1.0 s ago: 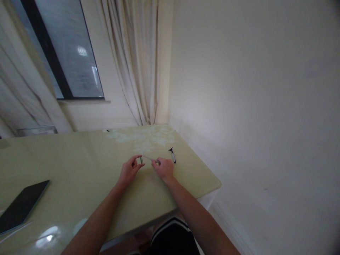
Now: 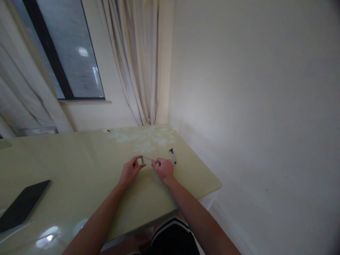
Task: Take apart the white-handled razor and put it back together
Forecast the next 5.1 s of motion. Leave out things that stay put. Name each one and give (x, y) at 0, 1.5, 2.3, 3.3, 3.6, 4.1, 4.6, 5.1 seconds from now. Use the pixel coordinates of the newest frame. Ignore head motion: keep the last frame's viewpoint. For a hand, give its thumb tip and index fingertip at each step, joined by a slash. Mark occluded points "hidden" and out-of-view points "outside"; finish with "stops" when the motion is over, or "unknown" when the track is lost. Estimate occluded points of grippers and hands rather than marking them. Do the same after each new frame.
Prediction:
white toothbrush: (151, 159) (150, 161) (150, 159) (150, 162) (150, 159) (154, 156) (182, 147) (180, 152)
razor blade cartridge with green strip: (142, 160) (143, 161) (142, 160) (142, 160) (142, 159) (139, 158) (157, 166) (164, 156)
left hand: (145, 163)/(142, 157) (145, 163)/(143, 156) (145, 163)/(142, 157) (145, 162)/(142, 156) (145, 162)/(142, 156) (143, 162)/(140, 156) (158, 168)/(156, 162) (165, 159)/(163, 155)
right hand: (152, 160)/(155, 165) (151, 162)/(155, 165) (152, 161)/(155, 165) (152, 161)/(155, 165) (152, 161)/(155, 165) (155, 157)/(157, 163) (182, 149)/(180, 148) (182, 154)/(180, 154)

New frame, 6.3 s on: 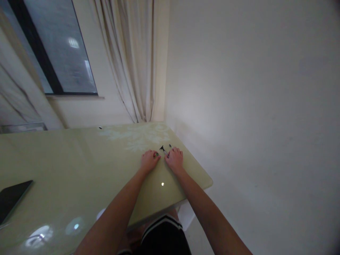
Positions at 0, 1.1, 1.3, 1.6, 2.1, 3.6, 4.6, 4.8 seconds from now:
left hand: (159, 156)/(157, 154) (159, 156)/(157, 154) (159, 156)/(157, 154) (158, 155)/(156, 153) (151, 151)/(148, 158) (149, 153)/(151, 160) (163, 162)/(161, 153) (163, 162)/(160, 153)
right hand: (167, 155)/(169, 155) (176, 153)/(174, 152) (176, 153)/(173, 152) (175, 152)/(175, 151) (179, 150)/(176, 154) (181, 148)/(178, 153) (182, 146)/(182, 153) (182, 146)/(183, 153)

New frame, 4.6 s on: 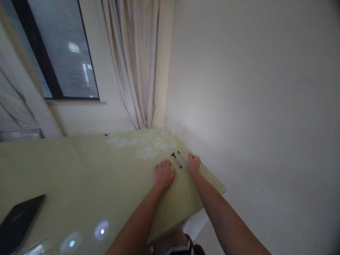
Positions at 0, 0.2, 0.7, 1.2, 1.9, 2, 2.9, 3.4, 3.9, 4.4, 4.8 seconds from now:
white-handled razor: (177, 161) (177, 161) (177, 161) (177, 161) (177, 161) (177, 161) (176, 160) (176, 160) (177, 160) (145, 160) (131, 161)
razor blade cartridge with green strip: (170, 164) (170, 164) (170, 164) (170, 164) (170, 164) (170, 164) (170, 164) (168, 163) (161, 162) (123, 166) (124, 165)
dark razor blade cartridge: (173, 154) (173, 154) (173, 154) (173, 154) (173, 154) (173, 154) (172, 155) (172, 154) (172, 154) (140, 156) (129, 157)
left hand: (173, 169)/(169, 160) (173, 170)/(169, 161) (171, 172)/(169, 162) (168, 170)/(166, 160) (165, 174)/(165, 166) (165, 175)/(165, 166) (167, 171)/(165, 165) (170, 167)/(167, 162) (161, 166)/(160, 163) (123, 168)/(122, 166) (125, 169)/(123, 165)
right hand: (190, 153)/(190, 160) (190, 153)/(192, 160) (190, 153)/(192, 161) (188, 153)/(190, 160) (189, 157)/(192, 164) (189, 158)/(192, 165) (178, 160)/(180, 163) (177, 162)/(179, 163) (177, 163)/(179, 165) (146, 164)/(148, 165) (131, 166)/(134, 165)

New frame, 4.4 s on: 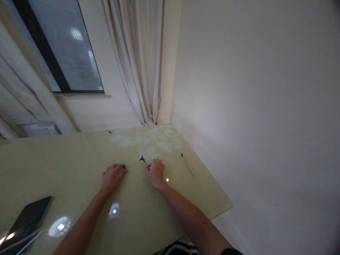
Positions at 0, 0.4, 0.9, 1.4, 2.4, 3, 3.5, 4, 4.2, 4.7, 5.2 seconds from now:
white-handled razor: (146, 164) (132, 164) (131, 168) stops
white toothbrush: (188, 164) (188, 164) (185, 160) (147, 161) (142, 166) stops
dark razor blade cartridge: (141, 158) (130, 159) (129, 160) (129, 160) (129, 160) (129, 160) (129, 160) (129, 160) (129, 160) (127, 161) (126, 162)
left hand: (126, 168)/(125, 165) (127, 169)/(126, 165) (125, 168)/(124, 165) (124, 168)/(122, 165) (126, 168)/(123, 180) (123, 168)/(119, 180) (120, 194)/(111, 208) unknown
right hand: (148, 166)/(150, 167) (133, 167)/(136, 166) (185, 162)/(187, 160) (151, 166)/(149, 164) (145, 166)/(148, 166) (164, 165)/(166, 174) (188, 180)/(194, 193) (196, 189)/(203, 204) (187, 177)/(193, 191) (145, 174)/(149, 172) (146, 177)/(147, 172)

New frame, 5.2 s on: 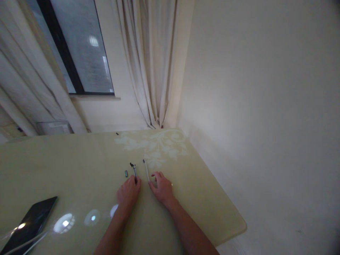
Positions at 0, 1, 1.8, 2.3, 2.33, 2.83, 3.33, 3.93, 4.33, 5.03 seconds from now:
white-handled razor: (135, 173) (161, 179) (163, 184) (172, 173) (174, 171) (183, 166) (178, 168) (166, 174) (165, 177) (164, 187)
razor blade cartridge with green strip: (126, 174) (126, 174) (126, 174) (126, 174) (126, 174) (126, 174) (126, 174) (152, 175) (157, 179) (156, 184)
dark razor blade cartridge: (132, 165) (155, 178) (157, 183) (156, 180) (157, 180) (171, 164) (172, 165) stops
left hand: (138, 177)/(136, 183) (157, 181)/(156, 172) (158, 186)/(159, 176) (157, 183)/(156, 174) (158, 183)/(157, 174) (173, 167)/(170, 162) (127, 172)/(121, 165) (151, 178)/(151, 170) (156, 181)/(155, 171) (155, 183)/(157, 184)
right hand: (150, 182)/(152, 177) (161, 177)/(162, 185) (162, 183)/(164, 189) (170, 166)/(168, 174) (172, 164)/(169, 171) (184, 156)/(179, 161) (177, 159)/(173, 165) (160, 175)/(158, 176) (157, 181)/(156, 182) (159, 188)/(154, 182)

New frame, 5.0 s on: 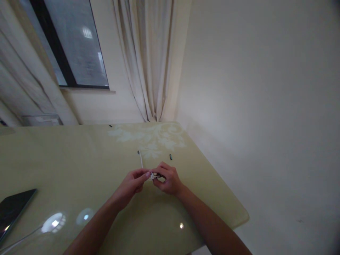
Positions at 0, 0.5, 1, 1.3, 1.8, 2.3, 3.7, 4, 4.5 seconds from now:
white-handled razor: (159, 176) (159, 170) (158, 169) (158, 170) (158, 170) (158, 171) (158, 170) (157, 170) (159, 167)
razor blade cartridge with green strip: (151, 174) (147, 168) (148, 169) (147, 169) (147, 169) (148, 171) (148, 169) (146, 169) (150, 164)
left hand: (150, 173)/(151, 175) (147, 171)/(149, 163) (148, 173)/(149, 163) (148, 173)/(149, 162) (148, 174)/(149, 163) (149, 176)/(150, 165) (149, 177)/(149, 163) (148, 175)/(148, 164) (143, 169)/(144, 161)
right hand: (153, 179)/(148, 173) (155, 172)/(155, 170) (155, 171)/(155, 170) (154, 172)/(154, 171) (154, 172)/(153, 172) (154, 173)/(155, 175) (154, 173)/(155, 174) (153, 172)/(153, 173) (156, 166)/(157, 163)

